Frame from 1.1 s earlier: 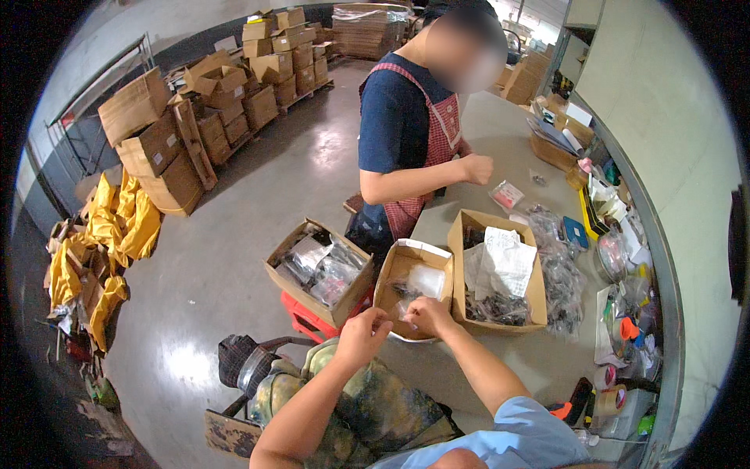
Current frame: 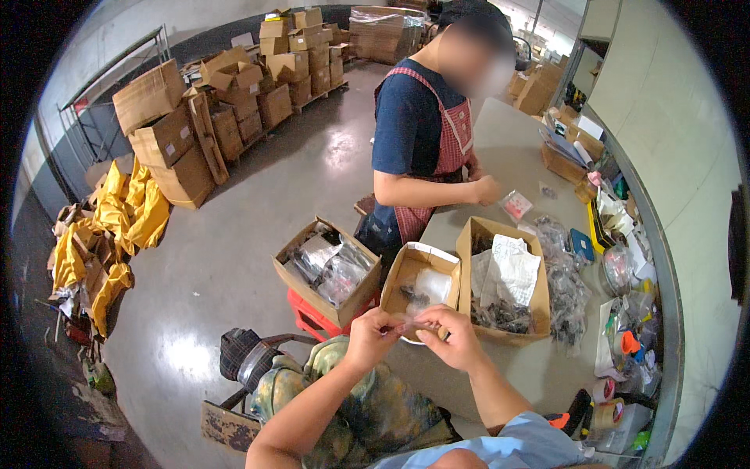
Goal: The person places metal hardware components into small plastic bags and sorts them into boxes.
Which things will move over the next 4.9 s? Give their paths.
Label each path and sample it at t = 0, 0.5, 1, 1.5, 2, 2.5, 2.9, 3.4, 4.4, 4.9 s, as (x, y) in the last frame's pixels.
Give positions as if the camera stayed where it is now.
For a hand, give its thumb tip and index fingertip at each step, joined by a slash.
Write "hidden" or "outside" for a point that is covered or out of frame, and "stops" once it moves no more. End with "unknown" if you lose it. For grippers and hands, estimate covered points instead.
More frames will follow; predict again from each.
small clear zip bag: (408, 327) (406, 337) (402, 349) (399, 346) (405, 337) (407, 338) (398, 368) (383, 383) (405, 380) (401, 381)
dark metal hardware piece: hidden hidden hidden hidden hidden (474, 251) (404, 357) (404, 359) (406, 371) (405, 368)
left hand: (401, 329)/(399, 321) (405, 347)/(411, 310) (409, 357)/(409, 327) (408, 355)/(408, 322) (408, 351)/(405, 321) (417, 357)/(416, 321) (418, 377)/(426, 345) (406, 383)/(420, 349) (416, 387)/(421, 356) (411, 395)/(420, 372)
right hand: (419, 334)/(419, 322) (403, 375)/(406, 355) (471, 308)/(470, 309) (484, 306)/(483, 306) (464, 241)/(463, 240) (479, 249)/(484, 251) (415, 358)/(408, 355) (401, 368)/(391, 365) (425, 398)/(404, 378) (393, 376)/(387, 366)

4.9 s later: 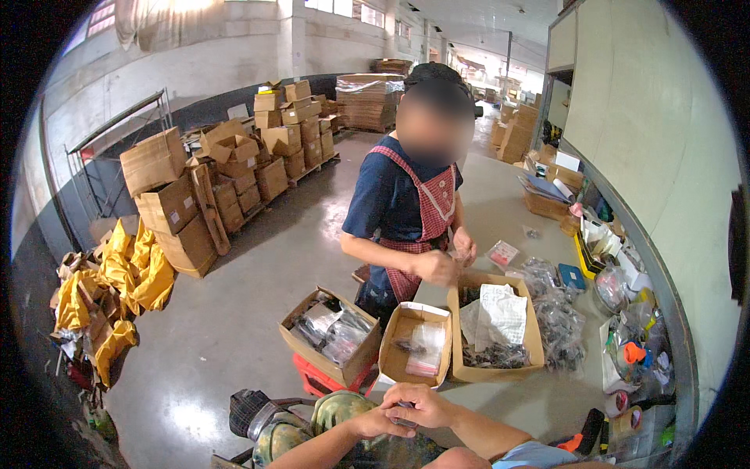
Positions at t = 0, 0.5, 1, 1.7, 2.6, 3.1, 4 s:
dark metal hardware piece: (403, 408) (396, 417) hidden hidden (410, 436) (410, 434) (401, 429)
left hand: (413, 434)/(420, 414) (409, 431)/(418, 401) (407, 429)/(421, 394) (412, 425)/(409, 387) (409, 408)/(408, 405) (408, 406)/(406, 402) (393, 393)/(391, 394)
right hand: (391, 413)/(385, 405) (406, 419)/(399, 412) (404, 435)/(401, 422) (403, 428)/(403, 422) (410, 421)/(411, 414) (414, 410)/(415, 402) (419, 407)/(422, 404)

